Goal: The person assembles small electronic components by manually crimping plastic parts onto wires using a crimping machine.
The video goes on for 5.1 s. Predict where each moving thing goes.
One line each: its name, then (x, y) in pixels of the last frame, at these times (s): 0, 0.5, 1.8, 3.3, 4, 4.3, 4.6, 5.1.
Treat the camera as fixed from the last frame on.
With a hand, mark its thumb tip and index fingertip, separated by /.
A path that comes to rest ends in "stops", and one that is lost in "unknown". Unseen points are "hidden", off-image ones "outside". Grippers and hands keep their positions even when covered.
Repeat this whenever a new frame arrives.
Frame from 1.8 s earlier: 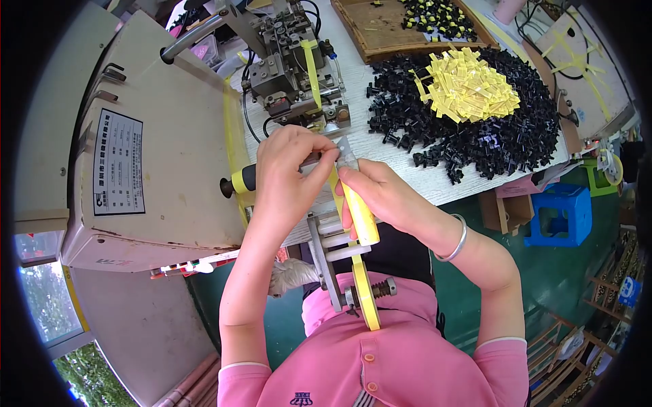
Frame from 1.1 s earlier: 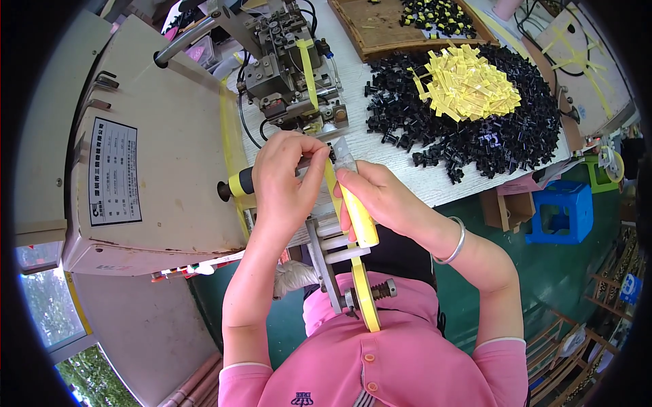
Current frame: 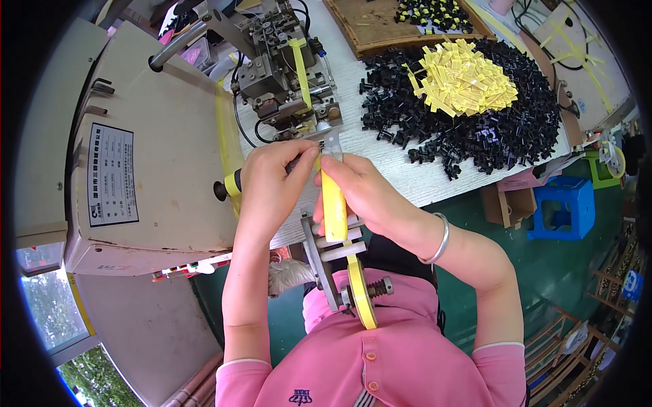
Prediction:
yellow utility knife: (333, 189) (365, 188) (484, 83) (481, 97) (418, 160) (398, 174) (390, 176) (387, 177)
short yellow strip: hidden hidden hidden (444, 113) (342, 187) (350, 190) (347, 190) (344, 191)
left hand: (313, 152)/(309, 148) (311, 150)/(305, 145) (312, 158)/(310, 150) (320, 167)/(316, 153) (333, 183)/(332, 179) (341, 186)/(339, 180) (337, 187)/(338, 184) (334, 185)/(335, 183)
right hand: (321, 158)/(316, 184) (336, 191)/(346, 187) (472, 79)/(475, 74) (445, 102)/(447, 101) (373, 178)/(370, 161) (359, 187)/(361, 184) (352, 190)/(356, 188) (350, 189)/(353, 184)

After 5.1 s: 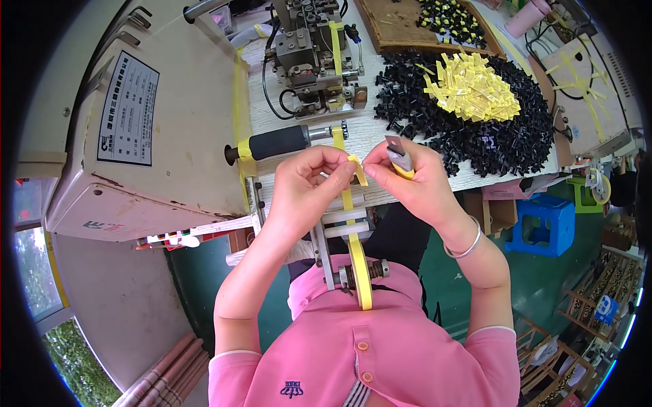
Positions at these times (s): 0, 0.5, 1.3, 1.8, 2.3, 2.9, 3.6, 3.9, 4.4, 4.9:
yellow utility knife: (401, 164) (391, 156) (367, 148) (370, 151) (385, 150) (379, 136) (378, 145) (391, 141) (368, 185) (365, 181)
left hand: (351, 165)/(350, 163) (303, 128)/(305, 120) (322, 137)/(332, 124) (329, 136)/(332, 125) (329, 124)/(327, 120) (333, 134)/(332, 125) (335, 138)/(332, 128) (345, 139)/(343, 130) (330, 138)/(323, 135) (333, 143)/(332, 134)
right hand: (366, 170)/(368, 166) (361, 167)/(361, 165) (343, 153)/(340, 149) (344, 154)/(341, 154) (356, 151)/(352, 148) (357, 136)/(358, 135) (356, 140)/(359, 136) (367, 139)/(369, 135) (358, 164)/(350, 178) (355, 159)/(349, 174)

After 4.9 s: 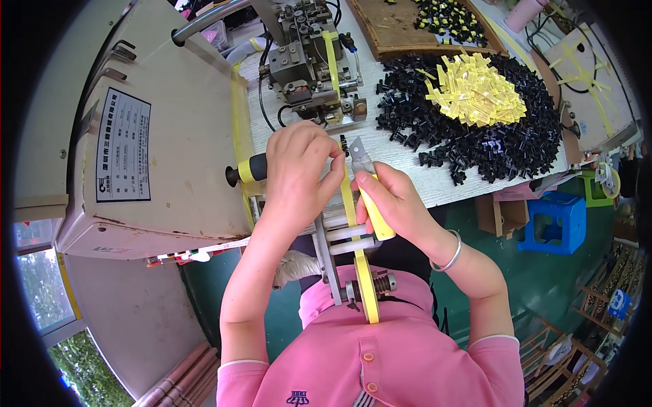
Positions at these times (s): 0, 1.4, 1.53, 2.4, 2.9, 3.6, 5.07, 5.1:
yellow utility knife: (370, 195) (394, 177) (399, 169) hidden hidden (426, 166) (411, 67) (409, 79)
left hand: (335, 159)/(333, 150) (310, 164)/(297, 163) (323, 172)/(318, 149) (338, 171)/(335, 138) (331, 168)/(332, 139) (332, 152)/(327, 138) (312, 162)/(305, 147) (317, 162)/(310, 144)
right hand: (359, 174)/(354, 188) (382, 164)/(375, 172) (385, 171)/(377, 169) (383, 170)/(378, 158) (375, 168)/(374, 161) (400, 165)/(410, 159) (386, 77)/(394, 78) (382, 89)/(389, 91)

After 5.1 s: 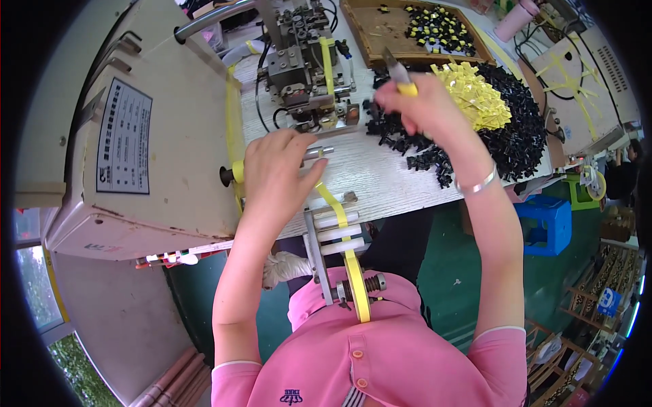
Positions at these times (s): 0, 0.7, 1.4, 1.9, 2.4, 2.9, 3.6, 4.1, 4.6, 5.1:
yellow utility knife: (404, 85) (373, 143) (372, 151) (353, 60) (369, 53) (368, 148) (374, 158) (367, 160) (369, 129) (380, 134)
left hand: (312, 162)/(306, 145) (336, 157)/(332, 138) (331, 158)/(329, 136) (331, 157)/(330, 142) (331, 156)/(331, 142) (330, 156)/(325, 149) (329, 156)/(323, 151) (331, 156)/(328, 146) (332, 148)/(325, 146) (329, 148)/(323, 145)
right hand: (378, 94)/(384, 96) (348, 154)/(349, 151) (341, 149)/(339, 153) (338, 68)/(348, 74) (338, 51)/(336, 57) (347, 137)/(344, 131) (345, 157)/(343, 161) (342, 152)/(341, 147) (344, 131)/(343, 126) (355, 136)/(357, 132)

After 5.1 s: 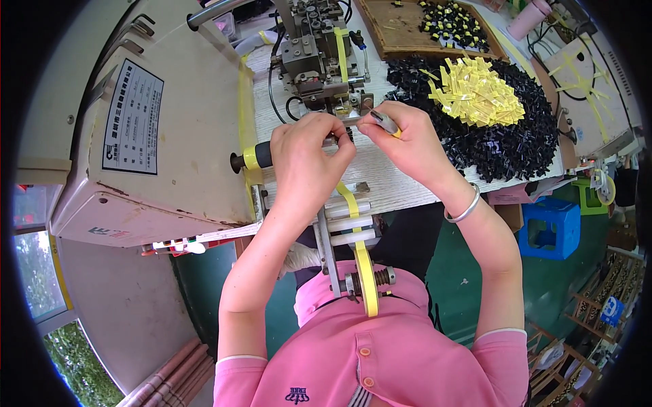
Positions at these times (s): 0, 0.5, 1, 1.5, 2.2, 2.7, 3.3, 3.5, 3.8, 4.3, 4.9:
yellow utility knife: (389, 125) (372, 123) (366, 137) (378, 168) (381, 160) (373, 169) (414, 159) (428, 161) (416, 165) (380, 163) (382, 154)
long yellow tape: (347, 195) (347, 195) (347, 195) (347, 195) (347, 195) (347, 195) (347, 195) (347, 195) (344, 191) (354, 198) (357, 185)
left hand: (338, 139)/(332, 135) (339, 145)/(338, 138) (342, 141)/(337, 132) (341, 136)/(335, 133) (345, 136)/(336, 135) (336, 153)/(335, 139) (326, 166)/(327, 155) (322, 188)/(322, 183) (328, 189)/(324, 191) (347, 179)/(343, 175) (338, 125)/(335, 130)
right hand: (364, 127)/(366, 123) (353, 128)/(360, 120) (353, 132)/(358, 121) (365, 145)/(358, 163) (357, 134)/(365, 161) (352, 139)/(353, 161) (401, 140)/(395, 149) (401, 158)/(403, 169) (389, 166)/(394, 179) (354, 174)/(350, 158) (370, 157)/(368, 150)

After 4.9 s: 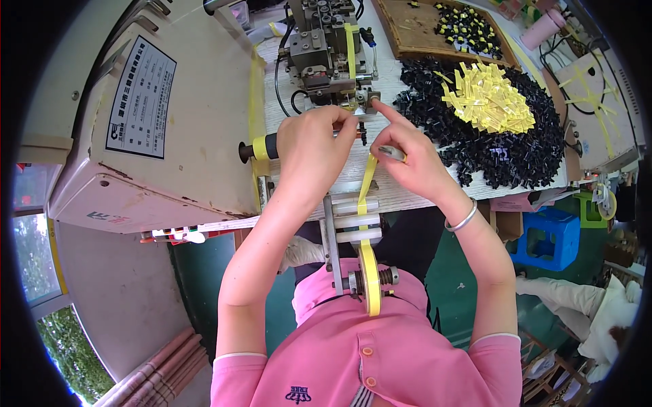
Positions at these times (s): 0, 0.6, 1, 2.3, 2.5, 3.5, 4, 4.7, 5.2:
yellow utility knife: (393, 154) (376, 145) (377, 113) (394, 129) (383, 148) (410, 127) (406, 129) (400, 135) (397, 135)
left hand: (352, 122)/(348, 126) (346, 156)/(347, 152) (347, 156)/(347, 153) (345, 147)/(342, 141) (345, 149)/(342, 140) (353, 135)/(347, 129) (353, 137)/(349, 133) (348, 143)/(352, 135) (347, 145)/(353, 134)
right hand: (381, 156)/(380, 149) (369, 146)/(365, 139) (351, 127)/(355, 128) (363, 128)/(366, 122) (358, 145)/(360, 135) (377, 120)/(377, 125) (374, 126)/(374, 128) (373, 134)/(377, 135) (372, 136)/(376, 139)

